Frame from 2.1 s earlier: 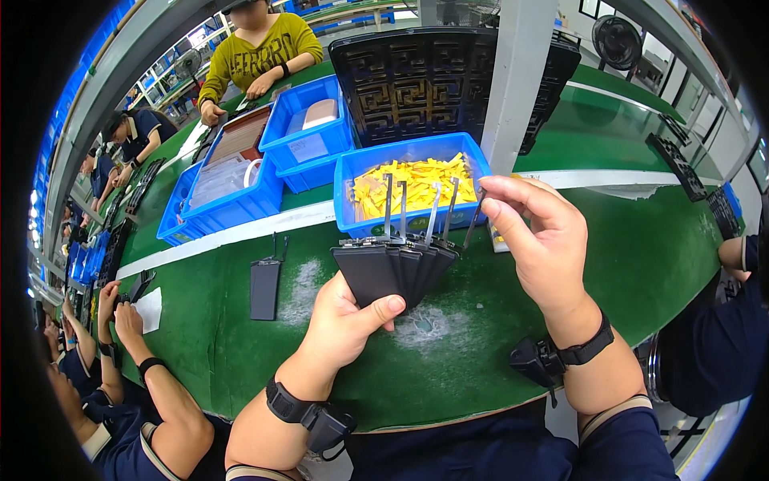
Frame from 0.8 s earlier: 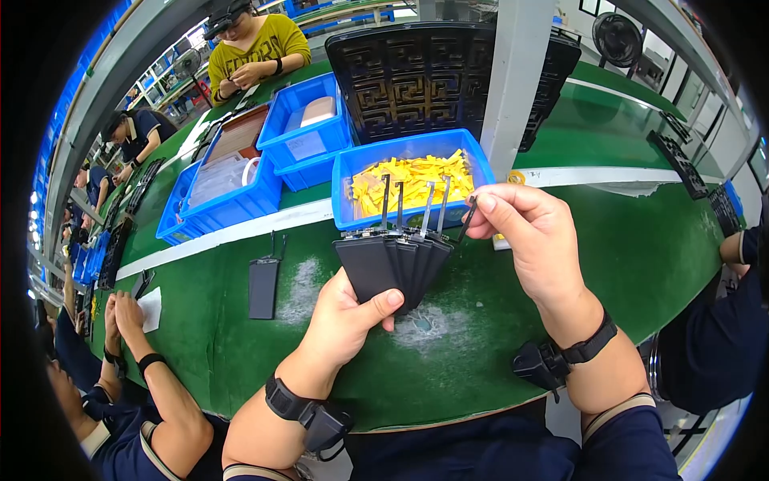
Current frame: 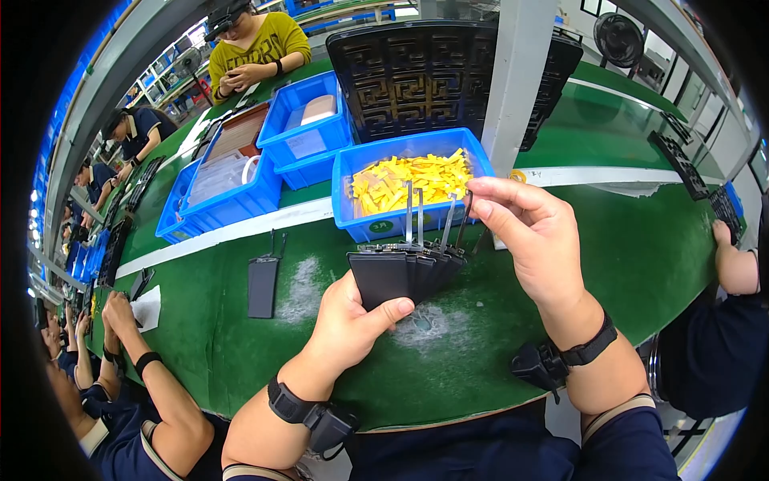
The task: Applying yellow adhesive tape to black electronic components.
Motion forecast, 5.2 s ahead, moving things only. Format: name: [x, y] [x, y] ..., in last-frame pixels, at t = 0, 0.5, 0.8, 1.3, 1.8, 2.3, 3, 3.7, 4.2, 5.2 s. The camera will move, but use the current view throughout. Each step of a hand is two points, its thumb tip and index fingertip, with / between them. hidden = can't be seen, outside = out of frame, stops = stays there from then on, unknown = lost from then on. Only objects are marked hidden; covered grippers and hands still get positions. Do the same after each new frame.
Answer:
black battery with flex cable: [383, 279] [381, 274] [382, 274] [394, 287] [390, 279] [393, 279] [406, 295] [404, 288] [412, 297] [413, 291]
left hand: [410, 303]/[402, 278] [413, 299]/[400, 282] [413, 297]/[401, 285] [419, 310]/[406, 280] [417, 304]/[406, 279] [419, 303]/[408, 282] [428, 321]/[413, 285] [425, 316]/[414, 282] [430, 322]/[414, 289] [433, 324]/[420, 302]
right hand: [478, 205]/[471, 185] [477, 205]/[466, 197] [474, 206]/[464, 208] [471, 215]/[468, 198] [467, 217]/[455, 210] [470, 217]/[459, 212] [463, 223]/[455, 210] [464, 220]/[456, 219] [465, 221]/[459, 209] [465, 220]/[459, 220]

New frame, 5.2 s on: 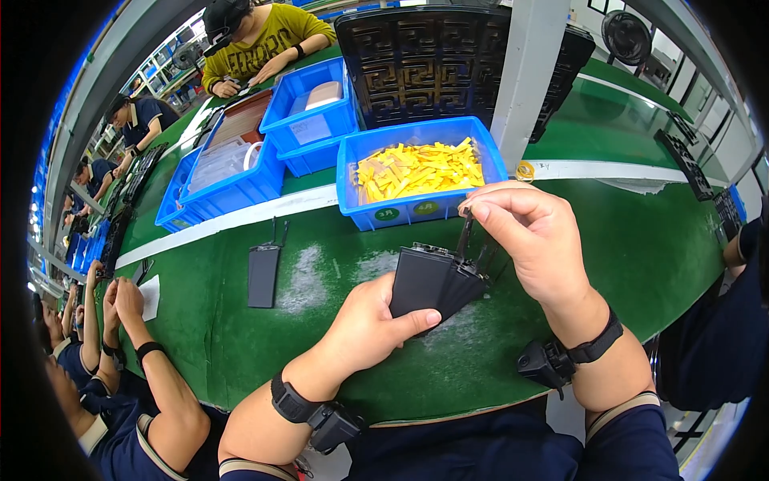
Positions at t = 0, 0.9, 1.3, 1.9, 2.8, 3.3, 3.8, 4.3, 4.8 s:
black battery with flex cable: [419, 281] [424, 324] [442, 337] [416, 345] [408, 300] [410, 305] [407, 305] [410, 302] [404, 298]
sheet of yellow and black adhesive strips: hidden [514, 208] [517, 201] [437, 230] [464, 246] [466, 266] [445, 249] [474, 262] [469, 293]
left hand: [440, 316]/[426, 293] [437, 350]/[414, 287] [429, 362]/[433, 298] [410, 267]/[405, 241] [420, 286]/[409, 273] [423, 285]/[424, 260] [418, 281]/[414, 261] [417, 276]/[417, 258] [416, 278]/[405, 240]
right hand: [476, 208]/[469, 209] [516, 198]/[535, 200] [526, 197]/[537, 202] [429, 247]/[429, 251] [443, 255]/[442, 235] [443, 261]/[433, 250] [437, 267]/[441, 249] [463, 251]/[464, 241] [441, 275]/[440, 262]

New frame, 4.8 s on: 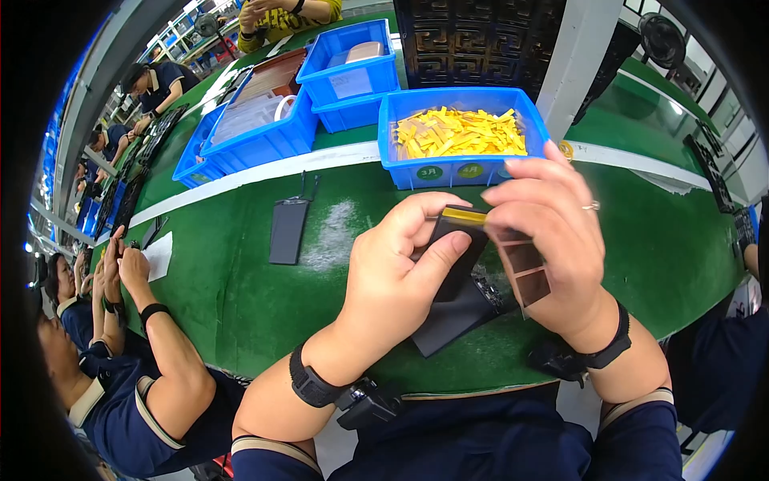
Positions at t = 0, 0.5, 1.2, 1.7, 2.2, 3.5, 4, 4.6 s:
black battery with flex cable: [458, 255] [458, 249] [295, 225] [291, 231] stops
black battery with flex cable: [455, 320] [455, 320] [455, 320] [455, 320] [471, 300] [448, 260] [447, 249] [456, 251]
sheet of yellow and black adhesive strips: [520, 259] [496, 264] [505, 205] [486, 224] [501, 205] [490, 193] [489, 260] [493, 252]
yellow tape backing strip: hidden hidden [462, 218] [465, 249] [403, 246] stops
left hand: [463, 238]/[455, 198] [460, 237]/[458, 209] [294, 187]/[286, 179] [452, 236]/[454, 209] [473, 315]/[463, 281] [451, 235]/[448, 216] [455, 233]/[457, 211] [462, 236]/[456, 202]
right hand: [490, 239]/[496, 221] [488, 233]/[490, 208] [487, 228]/[487, 203] [475, 232]/[475, 215] [488, 213]/[483, 199] [489, 226]/[499, 216] [485, 245]/[488, 235] [494, 231]/[496, 208]

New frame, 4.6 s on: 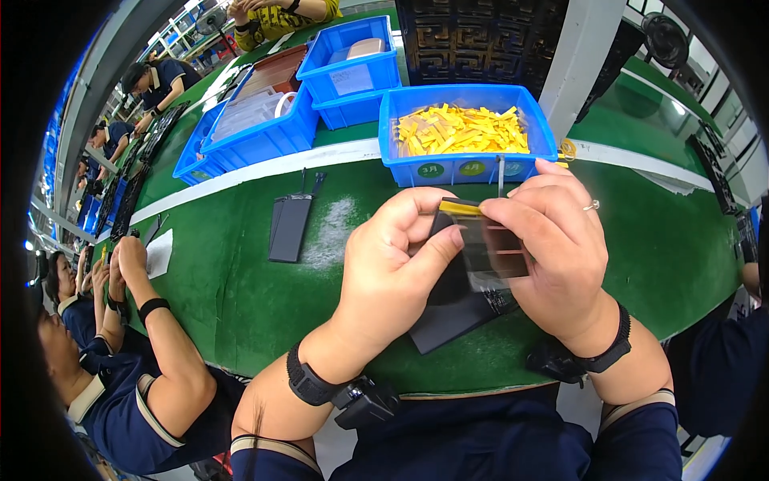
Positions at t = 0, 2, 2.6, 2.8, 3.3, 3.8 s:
black battery with flex cable: [454, 250] [452, 246] [295, 227] stops
black battery with flex cable: [453, 319] [453, 319] [453, 319] [453, 319] [453, 319] [470, 300]
sheet of yellow and black adhesive strips: [493, 250] [497, 206] [494, 201] [484, 209] [482, 221] [487, 210]
left hand: [462, 234]/[456, 199] [462, 231]/[450, 204] [292, 176]/[286, 172] [400, 209]/[395, 184] [443, 231]/[446, 208] [475, 309]/[466, 275]
right hand: [495, 229]/[496, 205] [490, 219]/[501, 200] [485, 227]/[495, 215] [474, 236]/[481, 224] [480, 227]/[481, 209] [490, 214]/[484, 201]

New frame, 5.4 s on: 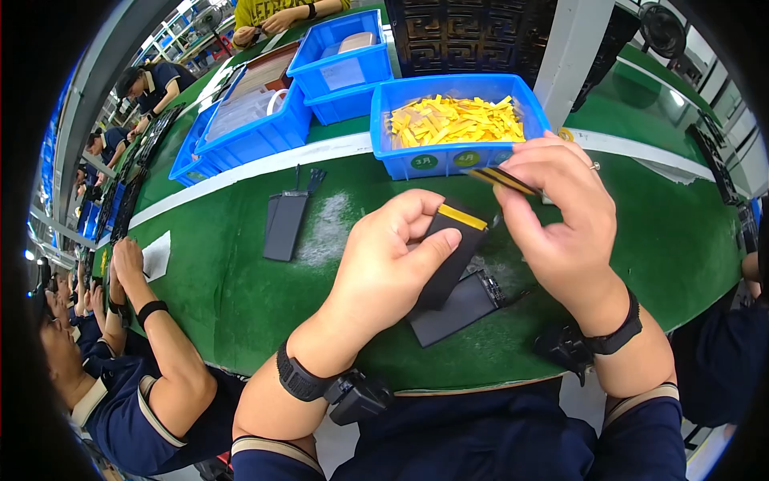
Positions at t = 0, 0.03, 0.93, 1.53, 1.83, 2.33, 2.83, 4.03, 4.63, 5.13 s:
black battery with flex cable: [447, 256] [447, 253] [452, 245] [424, 209] [296, 221] [273, 225] stops
black battery with flex cable: [454, 311] [454, 311] [454, 311] [454, 311] [454, 311] [454, 311] [474, 293] [452, 258] [440, 249] [438, 246]
sheet of yellow and black adhesive strips: [502, 180] [498, 189] [474, 219] [475, 211] [474, 202] [471, 210] [475, 199] [472, 210] [461, 197] [468, 213]
left hand: [452, 233]/[453, 211] [452, 231]/[453, 210] [454, 228]/[453, 200] [428, 211]/[424, 185] [287, 176]/[275, 165] [431, 217]/[432, 198] [474, 308]/[468, 269] [462, 238]/[462, 215] [443, 222]/[442, 202] [443, 219]/[442, 196]
right hand: [500, 208]/[505, 198] [501, 205]/[508, 196] [491, 219]/[486, 198] [484, 226]/[494, 216] [479, 221]/[489, 211] [475, 217]/[476, 202] [479, 204]/[480, 195] [480, 213]/[478, 200] [487, 217]/[491, 203] [480, 222]/[482, 213]

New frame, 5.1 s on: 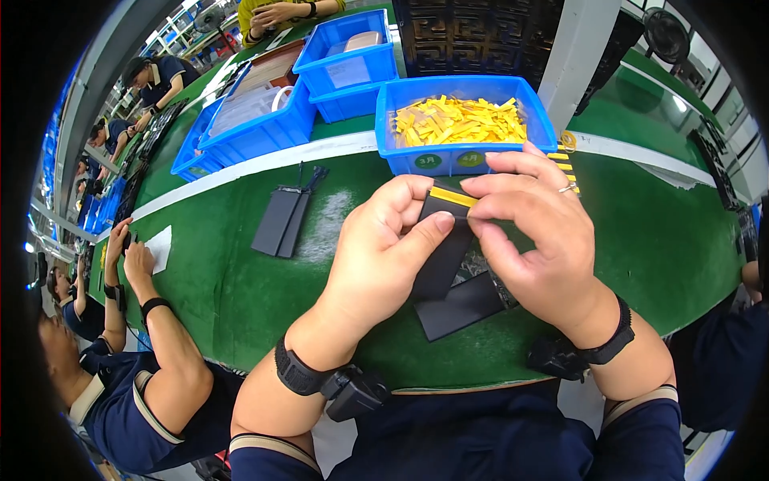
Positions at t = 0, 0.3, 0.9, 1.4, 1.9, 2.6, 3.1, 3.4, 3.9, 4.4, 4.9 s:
black battery with flex cable: [442, 244] [447, 239] [455, 241] [295, 208] hidden hidden hidden hidden hidden hidden hidden
black battery with flex cable: [459, 307] [459, 307] [459, 307] [459, 307] [459, 307] [484, 298] [458, 254] [460, 255] [446, 245] stops
sheet of yellow and black adhesive strips: [471, 213] [474, 213] [476, 195] [468, 209] [462, 220] [474, 211] [478, 217] [476, 217] [460, 200] hidden hidden
left hand: [446, 218]/[446, 195] [456, 219]/[449, 185] [461, 228]/[451, 194] [284, 172]/[282, 164] [448, 227]/[450, 196] [481, 314]/[475, 277] [463, 234]/[468, 217] [464, 233]/[470, 218] [445, 222]/[446, 203] stops
right hand: [483, 222]/[486, 213] [484, 220]/[486, 210] [492, 210]/[500, 200] [481, 226]/[495, 221] [470, 223]/[473, 212] [488, 206]/[484, 195] [487, 210]/[483, 199] [485, 213]/[485, 202] [489, 216]/[494, 204] [493, 208]/[497, 190] [501, 206]/[506, 201]

